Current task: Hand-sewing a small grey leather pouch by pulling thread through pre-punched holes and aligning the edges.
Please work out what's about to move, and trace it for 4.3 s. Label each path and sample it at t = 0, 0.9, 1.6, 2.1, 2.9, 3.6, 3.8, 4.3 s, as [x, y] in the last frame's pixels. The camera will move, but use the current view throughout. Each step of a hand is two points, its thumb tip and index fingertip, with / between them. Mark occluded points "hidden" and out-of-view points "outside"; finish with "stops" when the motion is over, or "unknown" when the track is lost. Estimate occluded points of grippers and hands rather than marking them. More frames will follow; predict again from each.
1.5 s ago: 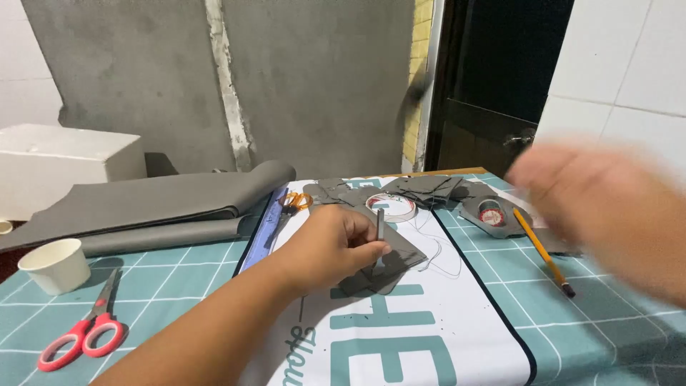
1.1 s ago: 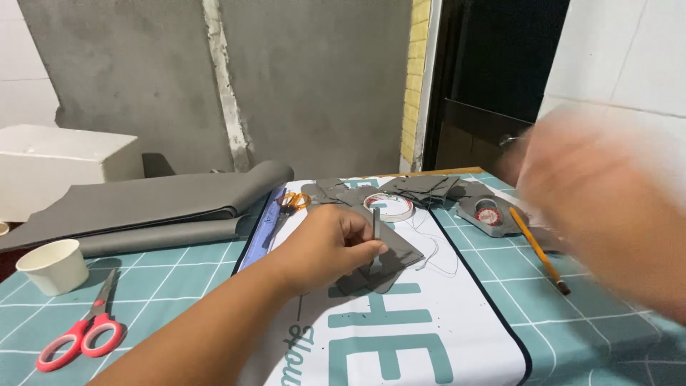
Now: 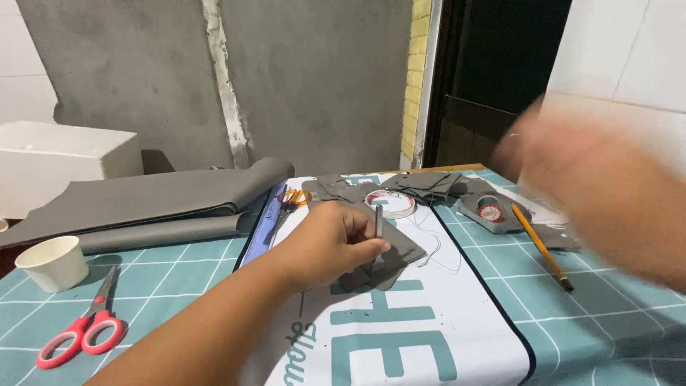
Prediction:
folded grey leather pouch: [388, 249] [388, 249] [388, 249] [388, 249] [379, 224] [394, 249] [385, 277] [383, 278]
metal pronged stitching chisel: [378, 236] [380, 236] [379, 236] [382, 236] [356, 199] [375, 220] [386, 242] [396, 252]
left hand: [387, 245]/[356, 256] [388, 245]/[355, 255] [388, 247]/[356, 256] [389, 248]/[357, 257] [364, 194]/[346, 215] [384, 219]/[373, 239] [389, 246]/[376, 261] [407, 277]/[383, 269]
right hand: [558, 162]/[570, 208] [568, 133]/[538, 164] [546, 176]/[543, 188] [565, 162]/[587, 199] [468, 234]/[485, 244] [407, 209]/[397, 204] [385, 236]/[369, 228] [386, 242]/[383, 233]

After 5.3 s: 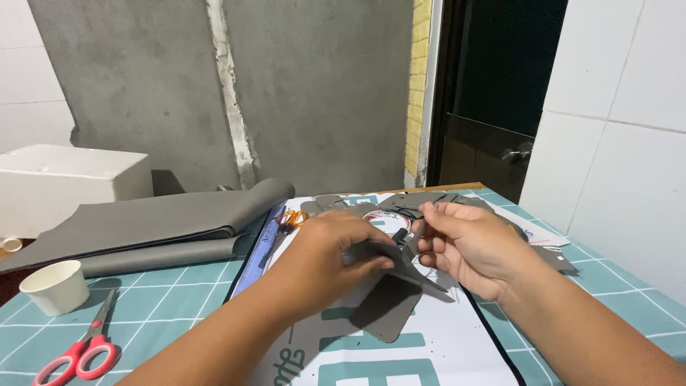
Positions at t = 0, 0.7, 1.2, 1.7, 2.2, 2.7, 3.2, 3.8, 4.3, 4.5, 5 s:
folded grey leather pouch: [388, 263] [393, 272] [383, 259] [386, 221] [377, 223] [368, 256] [357, 264] [358, 261] stops
metal pronged stitching chisel: [418, 232] [413, 237] [414, 222] [444, 191] [452, 190] [397, 240] [387, 264] [393, 268] [394, 262] stops
left hand: [392, 267]/[394, 249] [398, 284]/[393, 277] [390, 264]/[383, 255] [359, 214]/[352, 182] [320, 183]/[372, 266] [364, 223]/[352, 249] [374, 283]/[366, 266] [372, 294]/[354, 277] stops
right hand: [424, 206]/[419, 218] [414, 205]/[411, 223] [418, 199]/[408, 215] [458, 171]/[446, 181] [460, 174]/[446, 183] [396, 239]/[389, 245] [381, 263]/[382, 276] [380, 287]/[381, 292] [382, 277]/[382, 284] [380, 275]/[381, 284] [382, 271]/[383, 280]

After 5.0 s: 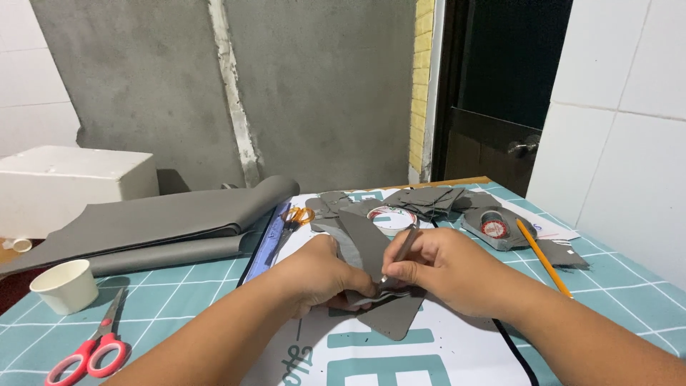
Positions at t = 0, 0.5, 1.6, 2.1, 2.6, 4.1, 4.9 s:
folded grey leather pouch: [362, 255] [364, 255] [369, 254] [370, 223] [356, 170] [225, 145] [174, 153]
metal pronged stitching chisel: [401, 255] [403, 253] [417, 233] [471, 177] [474, 241] [473, 258] [473, 258]
sewing needle with thread: hidden hidden hidden hidden hidden [442, 184] [503, 153]
left hand: [376, 292]/[357, 271] [377, 290]/[354, 266] [385, 262]/[378, 256] [362, 224]/[367, 228] [345, 197]/[363, 194] [247, 157]/[224, 182] [195, 153]/[173, 195]
right hand: [386, 268]/[388, 277] [389, 267]/[387, 277] [398, 253]/[391, 262] [455, 190]/[445, 205] [473, 256]/[503, 262] [449, 184]/[439, 213] [514, 150]/[499, 165]

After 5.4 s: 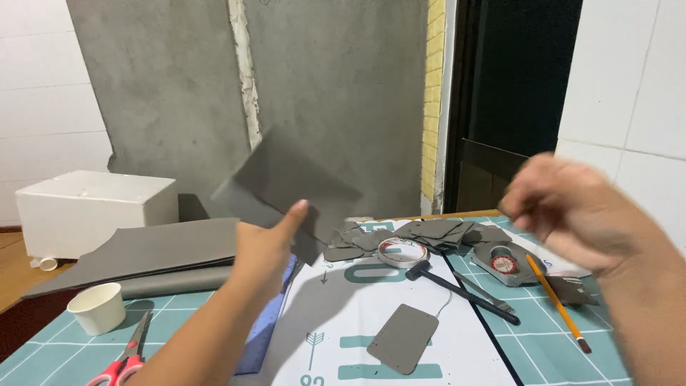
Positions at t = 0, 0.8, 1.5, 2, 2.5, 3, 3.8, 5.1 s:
folded grey leather pouch: [287, 193] [349, 214] [352, 216] [373, 234] [342, 205] [369, 217] [302, 189] [243, 192]
sewing needle with thread: [503, 211] [390, 285] [391, 286] [399, 276] [460, 223] [408, 281] [452, 208] [539, 189]
left hand: [301, 204]/[290, 192] [358, 227]/[350, 202] [364, 230]/[354, 201] [381, 247]/[379, 227] [348, 216]/[340, 188] [368, 231]/[368, 200] [329, 190]/[313, 185] [260, 194]/[248, 206]
right hand: [515, 184]/[519, 192] [391, 287]/[395, 293] [393, 289]/[397, 295] [399, 278]/[408, 294] [463, 248]/[460, 225] [401, 280]/[405, 238] [489, 209]/[475, 209] [543, 195]/[546, 187]

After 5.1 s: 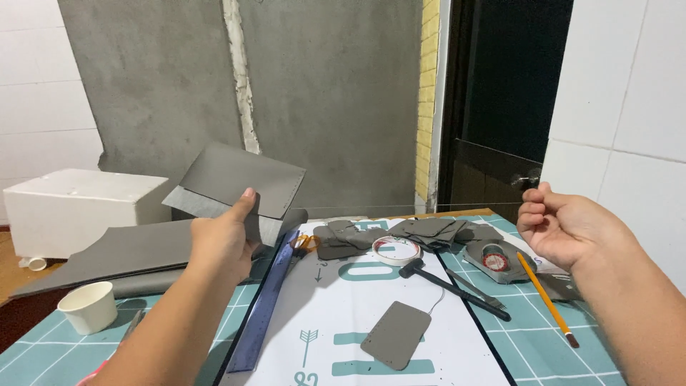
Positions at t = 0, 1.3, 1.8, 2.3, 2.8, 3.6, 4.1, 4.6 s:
folded grey leather pouch: [236, 190] [229, 175] [341, 209] [387, 225] [412, 244] [379, 277] [379, 282] [382, 284]
sewing needle with thread: [531, 188] [539, 194] [441, 216] hidden hidden [426, 217] [387, 274] [413, 228]
left hand: [253, 191]/[241, 204] [245, 175]/[224, 207] [348, 226]/[337, 208] [349, 226]/[342, 187] [386, 266]/[409, 256] [369, 240]/[377, 243] [379, 243]/[376, 264] [379, 242]/[393, 246]
right hand: [534, 194]/[537, 185] [548, 186]/[545, 178] [462, 208]/[445, 216] [429, 235]/[418, 248] [441, 230]/[435, 241] [441, 216]/[433, 216] [401, 285]/[395, 285] [418, 241]/[418, 249]

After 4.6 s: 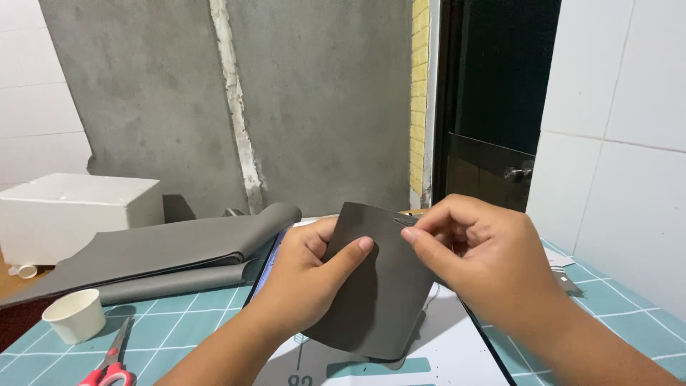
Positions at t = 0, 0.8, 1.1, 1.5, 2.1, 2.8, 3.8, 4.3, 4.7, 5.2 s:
folded grey leather pouch: [373, 281] [374, 283] [379, 284] [381, 275] [388, 242] [377, 237] [374, 258] [385, 262] [374, 264] [365, 262]
sewing needle with thread: [403, 223] [406, 227] [406, 226] [408, 224] [398, 242] [391, 245] [392, 232] [406, 212] [507, 172] [599, 164]
left hand: [369, 239]/[384, 242] [371, 245]/[389, 243] [369, 248]/[384, 249] [370, 252]/[373, 263] [365, 248]/[377, 232] [342, 235]/[365, 232] [344, 240]/[369, 250] [349, 243]/[376, 252] [324, 254]/[368, 247] [318, 250]/[360, 245]
right hand: [408, 236]/[409, 244] [409, 240]/[412, 250] [411, 238]/[417, 252] [413, 236]/[415, 248] [402, 234]/[399, 256] [397, 242]/[377, 247] [412, 252]/[398, 236] [428, 199]/[408, 217] [543, 150]/[533, 150] [618, 159]/[640, 151]

